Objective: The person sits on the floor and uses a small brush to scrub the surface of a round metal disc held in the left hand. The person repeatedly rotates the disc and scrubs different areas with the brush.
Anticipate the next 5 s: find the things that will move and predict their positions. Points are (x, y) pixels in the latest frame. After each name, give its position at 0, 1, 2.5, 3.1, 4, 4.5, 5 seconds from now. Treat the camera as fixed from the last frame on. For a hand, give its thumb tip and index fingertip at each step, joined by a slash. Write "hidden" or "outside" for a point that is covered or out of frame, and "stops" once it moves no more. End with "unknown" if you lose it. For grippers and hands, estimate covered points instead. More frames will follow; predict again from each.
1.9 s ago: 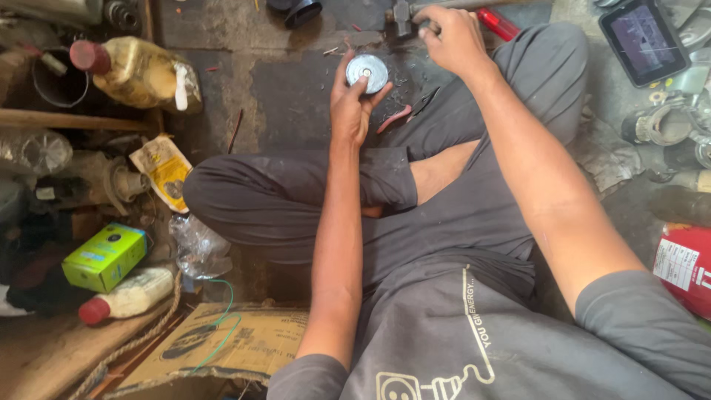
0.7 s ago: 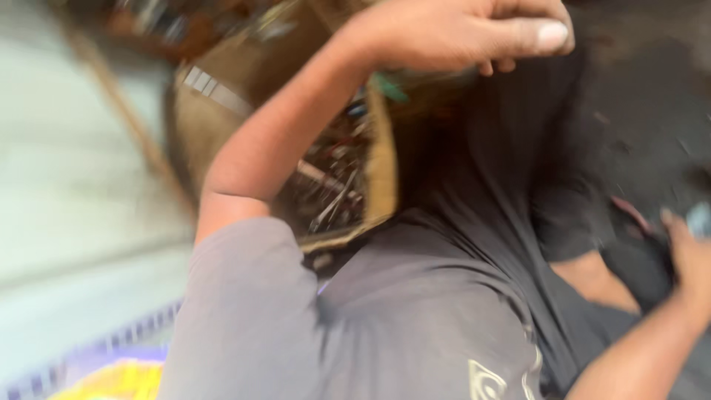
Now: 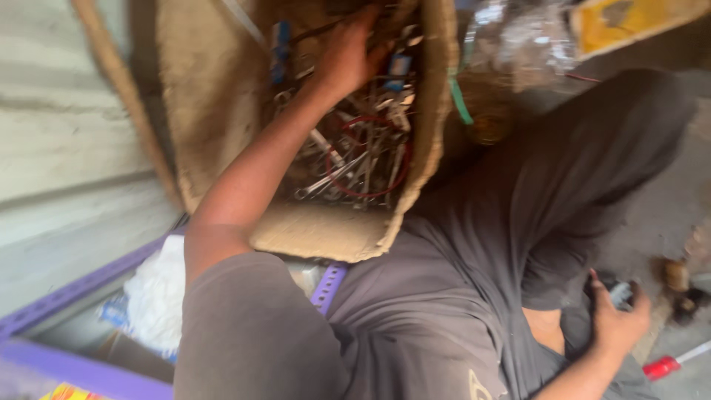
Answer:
round silver metal disc part: (621, 296) (446, 143) (377, 145) (385, 144) (378, 142) (382, 142) (383, 144)
long flat metal tool with yellow tip: hidden (360, 190) (478, 194) (444, 207) (429, 203) stops
left hand: (383, 44)/(376, 11) (386, 121)/(404, 129) (358, 137)/(376, 126) (370, 132)/(385, 126) (368, 132)/(389, 132) stops
right hand: (596, 284)/(632, 287) (423, 164)/(458, 114) (421, 161)/(416, 138) (393, 182)/(388, 161) (387, 175)/(379, 160) (384, 168)/(376, 157) (387, 167)/(380, 152)

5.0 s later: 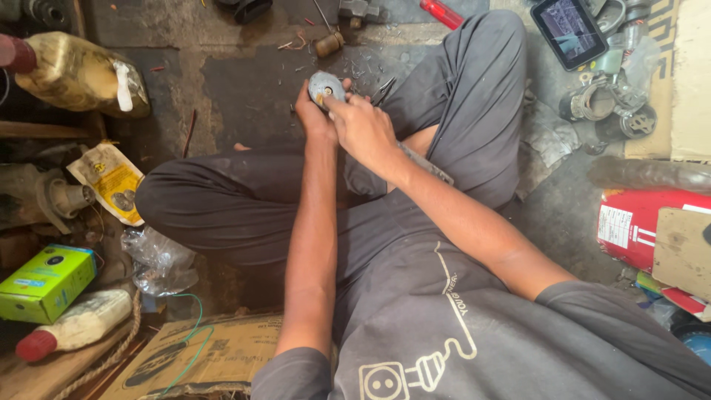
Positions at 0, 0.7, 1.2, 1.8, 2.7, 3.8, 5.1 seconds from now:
round silver metal disc part: (325, 88) (334, 76) (340, 88) (339, 83) stops
long flat metal tool with yellow tip: (387, 141) (395, 109) (396, 136) (388, 147) (393, 142) (389, 147) (391, 139)
left hand: (309, 79)/(331, 76) (341, 82)/(321, 73) (350, 93)/(322, 70) (353, 96)/(320, 70) stops
right hand: (336, 109)/(325, 93) (378, 89)/(377, 75) (368, 97)/(366, 83) (362, 107)/(361, 93) (366, 103)/(359, 92) (364, 101)/(359, 89) (364, 99)/(359, 84)

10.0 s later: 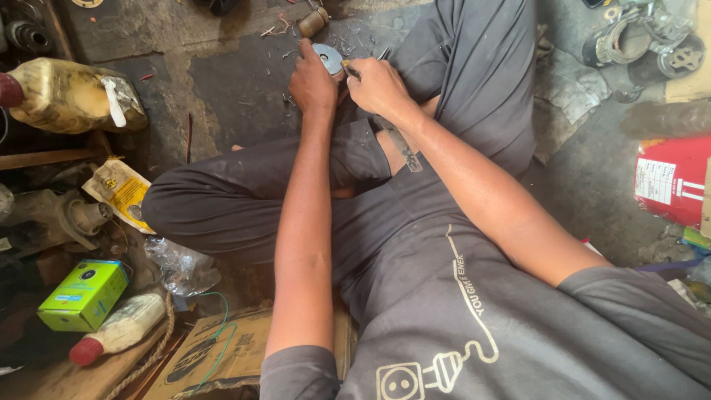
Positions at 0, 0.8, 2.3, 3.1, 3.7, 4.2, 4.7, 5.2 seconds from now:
left hand: (340, 72)/(303, 41) (338, 72)/(306, 39) (322, 65)/(306, 35) (341, 74)/(312, 39) (342, 80)/(309, 44) (344, 79)/(319, 48) stops

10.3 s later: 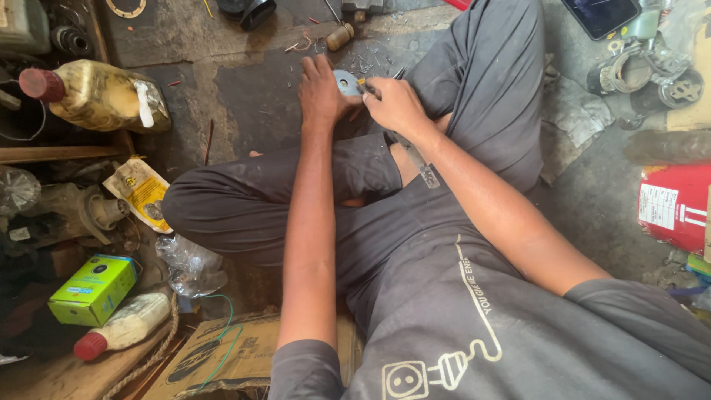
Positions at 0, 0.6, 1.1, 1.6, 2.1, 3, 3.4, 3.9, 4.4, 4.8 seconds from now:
left hand: (362, 96)/(328, 63) (355, 88)/(328, 61) (359, 90)/(332, 64) (346, 86)/(332, 59) (352, 91)/(332, 60) stops

